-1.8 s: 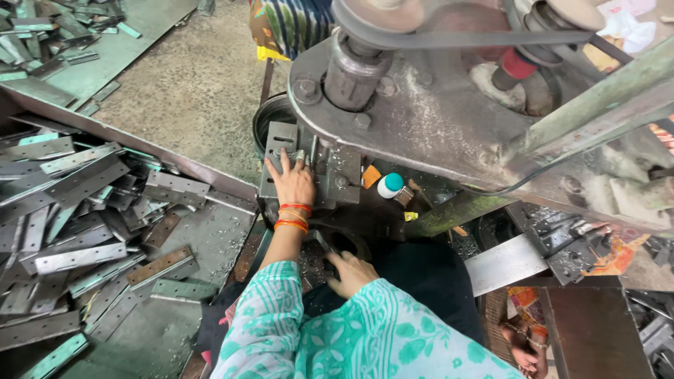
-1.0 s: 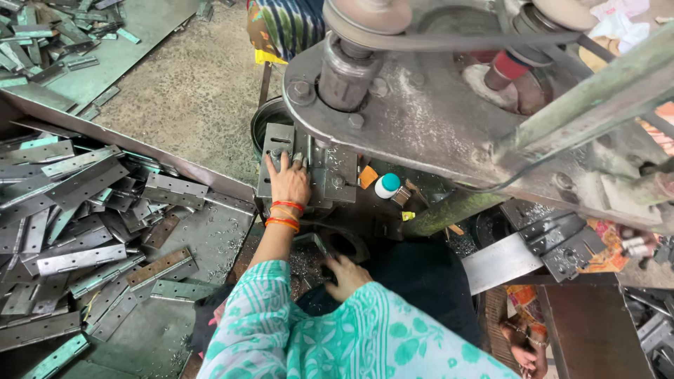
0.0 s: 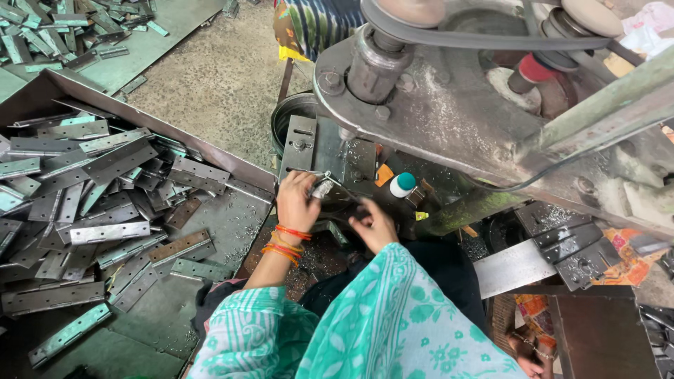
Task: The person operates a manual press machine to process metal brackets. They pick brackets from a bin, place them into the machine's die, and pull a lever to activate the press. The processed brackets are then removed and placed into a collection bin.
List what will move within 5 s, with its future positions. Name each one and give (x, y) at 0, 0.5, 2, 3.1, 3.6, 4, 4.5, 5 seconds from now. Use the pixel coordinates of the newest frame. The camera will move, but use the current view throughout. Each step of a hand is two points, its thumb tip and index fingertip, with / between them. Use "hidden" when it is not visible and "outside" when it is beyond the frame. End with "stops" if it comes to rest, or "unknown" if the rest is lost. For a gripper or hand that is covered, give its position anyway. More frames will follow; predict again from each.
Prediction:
metal lever with black grip: (337, 234) (337, 234) (334, 241) (336, 257) (338, 252) (337, 249) (341, 242) (340, 239)
steel hinge bracket: (335, 189) (330, 185) (325, 168) (324, 153) (333, 147) hidden hidden hidden
left hand: (316, 195)/(316, 179) (325, 198)/(321, 172) (317, 189)/(316, 182) (327, 186)/(324, 175) (331, 174)/(326, 162) (300, 186)/(297, 170) (208, 278)/(223, 257) (200, 281)/(203, 264)
right hand: (351, 222)/(361, 201) (343, 216)/(341, 199) (340, 274)/(338, 250) (336, 296)/(334, 271) (339, 291)/(339, 267) (337, 286)/(337, 262) (343, 269)/(345, 254) (344, 267)/(345, 253)

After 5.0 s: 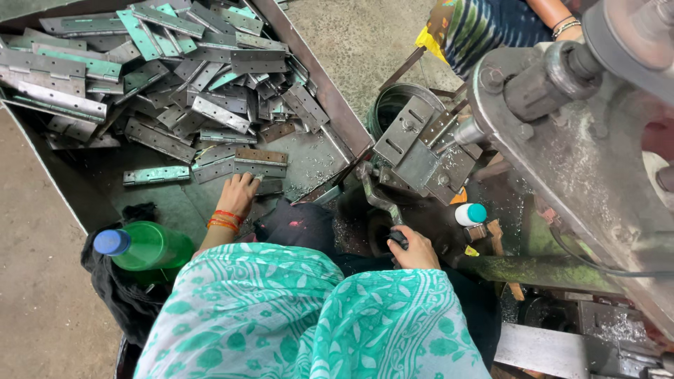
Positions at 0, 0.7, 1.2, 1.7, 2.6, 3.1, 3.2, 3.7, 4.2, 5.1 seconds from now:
metal lever with black grip: (395, 216) (392, 215) (394, 214) (380, 234) (377, 229) (383, 216) (379, 218) (379, 227) stops
greenish steel hinge bracket: (258, 186) (332, 131) (432, 144) (436, 142) (424, 136) (424, 133) (421, 131) (424, 123) (426, 125) (430, 127)
left hand: (250, 194)/(258, 181) (320, 135)/(316, 121) (386, 189)/(403, 167) (391, 179)/(412, 158) (396, 164)/(395, 157) (398, 161)/(394, 157) (399, 159)/(397, 153) (400, 161)/(402, 148) (402, 153)/(403, 141) (401, 152)/(404, 141)
right hand: (390, 242)/(394, 231) (377, 239)/(382, 228) (379, 241)/(385, 226) (362, 268)/(371, 244) (362, 266)/(368, 245) (372, 253)/(381, 231) (371, 251)/(380, 231) (363, 260)/(371, 238) (365, 259)/(372, 241) (361, 263)/(371, 241)

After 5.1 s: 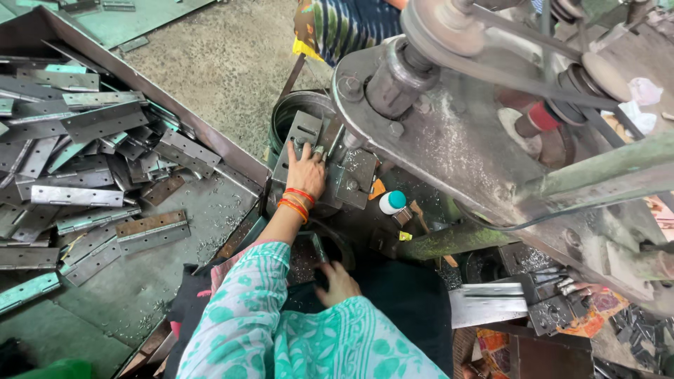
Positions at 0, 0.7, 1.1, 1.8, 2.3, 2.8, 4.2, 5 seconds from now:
greenish steel hinge bracket: (334, 143) (318, 181) (335, 193) (324, 184) (329, 176) (328, 172) (324, 148) (327, 146)
left hand: (321, 167)/(321, 154) (309, 204)/(307, 193) (312, 185)/(317, 174) (325, 210)/(318, 185) (317, 201)/(319, 180) (314, 196)/(317, 180) (319, 177)/(318, 172) (321, 190)/(318, 181)
right hand: (316, 289)/(319, 263) (313, 274)/(318, 252) (352, 219)/(362, 205) (330, 224)/(332, 211) (318, 292)/(321, 267) (323, 281)/(326, 258) (313, 294)/(319, 267) (304, 304)/(308, 279)

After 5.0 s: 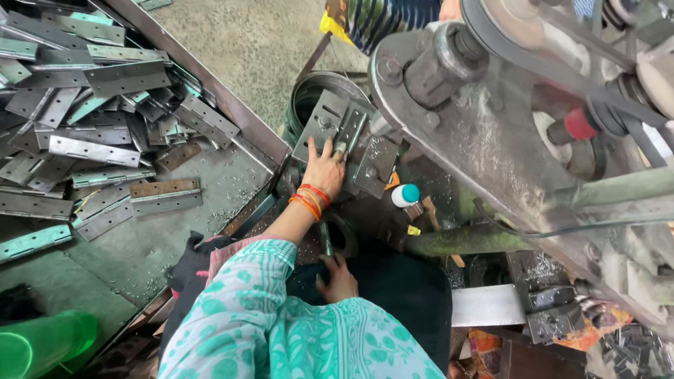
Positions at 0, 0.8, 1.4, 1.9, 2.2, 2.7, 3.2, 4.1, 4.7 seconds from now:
metal lever with black grip: (326, 242) (327, 244) (346, 228) (343, 225) (342, 224) (342, 222) (340, 233) (331, 235) (327, 239)
rusty hinge bracket: (165, 196) (165, 196) (187, 200) (195, 201) (319, 154) (364, 160) (358, 158) (354, 139) (349, 133)
left hand: (342, 173)/(339, 165) (341, 157)/(341, 141) (204, 204)/(201, 180) (191, 203)/(186, 180) (297, 160)/(298, 129) (343, 196)/(335, 171) (332, 181)/(340, 165) (333, 175)/(340, 162) (340, 164)/(336, 158)
right hand: (316, 283)/(321, 259) (320, 279)/(326, 257) (349, 255)/(352, 239) (340, 253)/(342, 237) (337, 252)/(339, 236) (337, 251)/(340, 231) (335, 271)/(340, 244) (323, 275)/(327, 251) (319, 277)/(324, 254)

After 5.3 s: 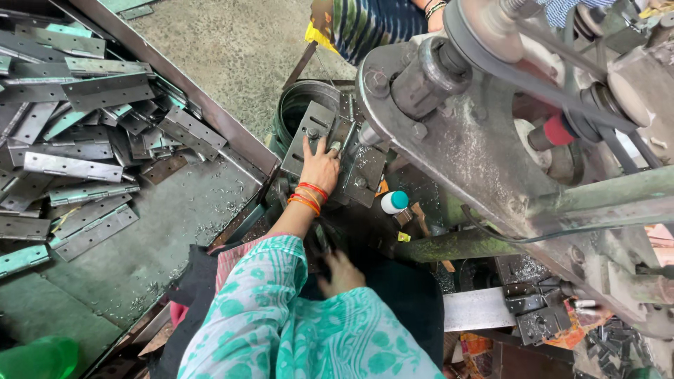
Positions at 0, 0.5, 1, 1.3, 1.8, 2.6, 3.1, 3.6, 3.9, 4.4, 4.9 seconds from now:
metal lever with black grip: (322, 241) (329, 227) (323, 245) (326, 235) (333, 235) (339, 236) (344, 238) (331, 251) (333, 235) (330, 246) (324, 250)
rusty hinge bracket: (344, 141) (346, 130) (350, 126) (343, 136) (341, 173) (364, 183) (346, 179) (344, 166) (345, 158) (347, 150) (345, 137)
left hand: (337, 163)/(337, 153) (337, 163)/(336, 149) (338, 155)/(338, 139) (335, 166)/(331, 159) (329, 199)/(326, 190) (330, 169)/(331, 148) (334, 206)/(335, 181) (330, 189)/(333, 171) (333, 179)/(334, 168) (336, 175)/(334, 167) (336, 172)/(335, 161)
right hand: (319, 280)/(325, 252) (329, 259)/(331, 238) (316, 286)/(320, 262) (326, 269)/(328, 249) (332, 262)/(335, 245) (385, 204)/(391, 200) (352, 237)/(354, 222) (322, 288)/(327, 263) (334, 268)/(338, 246) (326, 281)/(335, 253) (315, 290)/(321, 265)

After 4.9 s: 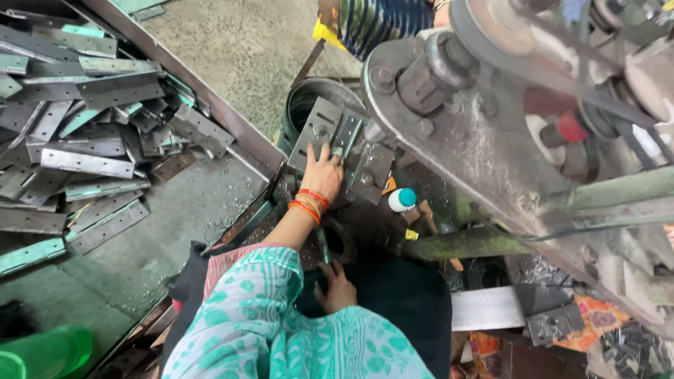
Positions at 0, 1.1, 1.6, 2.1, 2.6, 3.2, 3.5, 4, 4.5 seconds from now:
metal lever with black grip: (323, 248) (340, 241) (342, 243) (343, 239) (344, 239) (348, 236) (346, 241) (343, 233) (344, 233)
gray steel hinge bracket: (108, 226) (108, 226) (126, 234) (132, 240) (130, 234) (212, 247) (208, 260) stops
gray-green steel hinge bracket: (104, 208) (104, 208) (122, 217) (126, 222) (121, 216) (183, 244) (180, 251) (157, 278) (362, 179)
left hand: (337, 171)/(337, 160) (279, 166)/(276, 147) (153, 232)/(141, 222) (159, 228)/(140, 215) (151, 228)/(135, 210) (209, 259)/(204, 247) (189, 259)/(166, 243) (170, 256)/(149, 244) (311, 190)/(322, 171)
right hand: (315, 288)/(321, 263) (345, 264)/(348, 248) (345, 266)/(347, 249) (346, 263)/(347, 247) (345, 264)/(346, 247) (348, 262)/(351, 246) (346, 267)/(348, 251) (341, 267)/(341, 250) (341, 268)/(342, 247)

